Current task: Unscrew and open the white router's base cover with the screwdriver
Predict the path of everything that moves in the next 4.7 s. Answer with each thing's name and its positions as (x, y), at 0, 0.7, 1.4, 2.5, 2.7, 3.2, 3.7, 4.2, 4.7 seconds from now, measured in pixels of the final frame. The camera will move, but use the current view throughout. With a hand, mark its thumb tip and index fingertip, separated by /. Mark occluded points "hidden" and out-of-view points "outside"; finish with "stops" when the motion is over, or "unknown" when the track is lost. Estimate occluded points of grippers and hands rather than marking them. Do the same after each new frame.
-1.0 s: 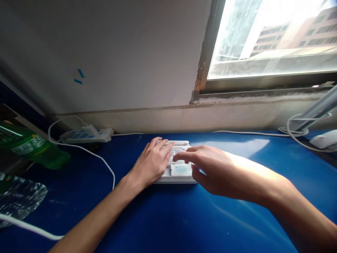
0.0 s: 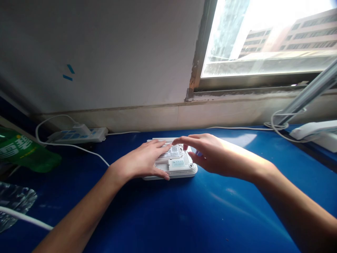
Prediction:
right hand: (191, 155)/(174, 145) (186, 154)/(176, 150) (186, 153)/(176, 153) (184, 155)/(187, 161) (190, 154)/(175, 150) (185, 152)/(176, 151) (185, 158)/(182, 158) (186, 153)/(176, 152) (186, 152)/(176, 152)

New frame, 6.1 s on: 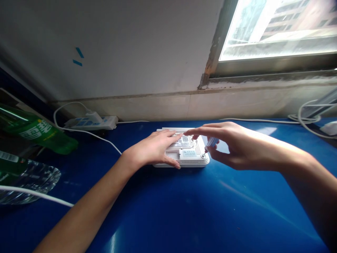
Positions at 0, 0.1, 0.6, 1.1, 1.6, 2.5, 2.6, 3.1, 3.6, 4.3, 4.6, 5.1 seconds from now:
right hand: (204, 148)/(185, 134) (200, 147)/(187, 139) (201, 149)/(185, 134) (199, 146)/(187, 140) (199, 144)/(191, 143) (203, 144)/(186, 137) (206, 148)/(185, 133) (203, 149)/(186, 137) (198, 146)/(187, 141) (199, 141)/(185, 138) (198, 145)/(187, 138) (201, 143)/(187, 133)

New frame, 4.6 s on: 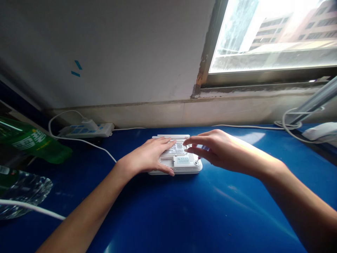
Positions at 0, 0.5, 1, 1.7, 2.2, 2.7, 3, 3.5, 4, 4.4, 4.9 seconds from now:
white router: (174, 155) (174, 155) (174, 155) (174, 155) (174, 155) (176, 154) (174, 154) (168, 151) (169, 145) stops
clear-handled screwdriver: (205, 148) (204, 148) (197, 148) (216, 134) (243, 134) (223, 131) (210, 128) (187, 132) (188, 136) (196, 149) (192, 149)
small black screw: (196, 163) (196, 163) (196, 163) (201, 156) (206, 157) (210, 159) (210, 159) (210, 159) hidden hidden hidden
left hand: (175, 176)/(178, 142) (174, 176)/(176, 142) (174, 176)/(177, 143) (204, 157)/(206, 158) (213, 159)/(213, 163) (197, 162)/(198, 145) (158, 175)/(172, 141) (158, 176)/(164, 145) (169, 169)/(172, 137) (172, 170)/(177, 140) (171, 171)/(176, 141)
right hand: (190, 153)/(180, 146) (192, 151)/(180, 141) (197, 156)/(178, 139) (213, 143)/(201, 126) (243, 141)/(226, 129) unknown

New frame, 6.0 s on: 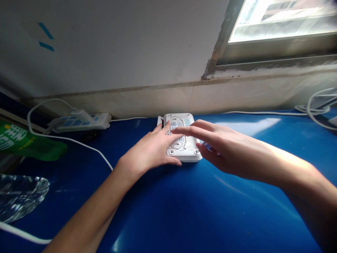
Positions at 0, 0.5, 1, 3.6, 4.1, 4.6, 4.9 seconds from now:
right hand: (203, 146)/(173, 130) (198, 141)/(179, 132) (195, 141)/(179, 131) unknown

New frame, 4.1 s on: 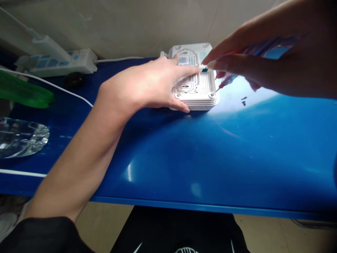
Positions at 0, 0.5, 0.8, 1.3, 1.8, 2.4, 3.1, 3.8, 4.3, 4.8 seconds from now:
clear-handled screwdriver: hidden (249, 56) (242, 59) (233, 56) (234, 56) (232, 63) (241, 59) (236, 57) (251, 47) (253, 46)
left hand: (196, 112)/(206, 68) (194, 109)/(203, 69) (187, 111)/(200, 70) (188, 112)/(201, 68) (188, 111)/(201, 69) (187, 111)/(198, 74) (186, 113)/(201, 71) (184, 111)/(199, 72) (194, 113)/(207, 76) (186, 112)/(205, 74)

